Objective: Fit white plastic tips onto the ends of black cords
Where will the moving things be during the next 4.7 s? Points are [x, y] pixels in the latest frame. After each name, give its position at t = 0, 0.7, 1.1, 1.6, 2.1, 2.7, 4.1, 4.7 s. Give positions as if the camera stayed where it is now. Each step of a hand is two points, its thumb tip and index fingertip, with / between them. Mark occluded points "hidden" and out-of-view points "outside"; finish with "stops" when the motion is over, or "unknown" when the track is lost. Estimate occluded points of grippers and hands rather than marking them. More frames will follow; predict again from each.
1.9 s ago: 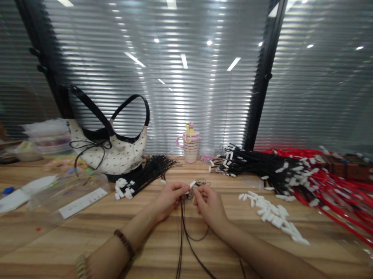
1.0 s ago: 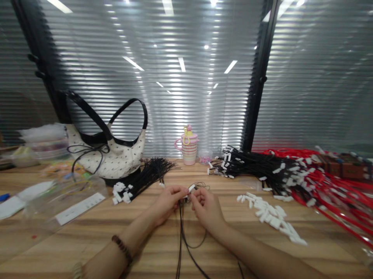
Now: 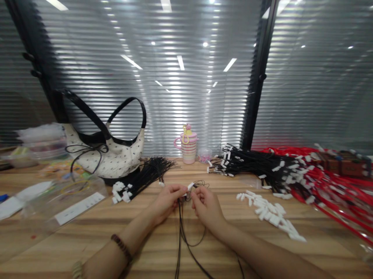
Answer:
bunch of black cords with white tips: [181, 201] [181, 201] [177, 198] [181, 201] [181, 202] [181, 204] [176, 191] [180, 199]
left hand: [189, 189]/[190, 193] [189, 189]/[189, 194] [186, 185]/[186, 190] [189, 189]/[189, 194] [189, 189]/[188, 194] [190, 192]/[189, 198] [184, 174]/[184, 177] [193, 188]/[194, 192]
right hand: [192, 193]/[192, 199] [193, 192]/[193, 199] [193, 194]/[192, 200] [193, 192]/[193, 199] [192, 195]/[193, 200] [193, 196]/[194, 201] [183, 203]/[186, 206] [195, 193]/[193, 198]

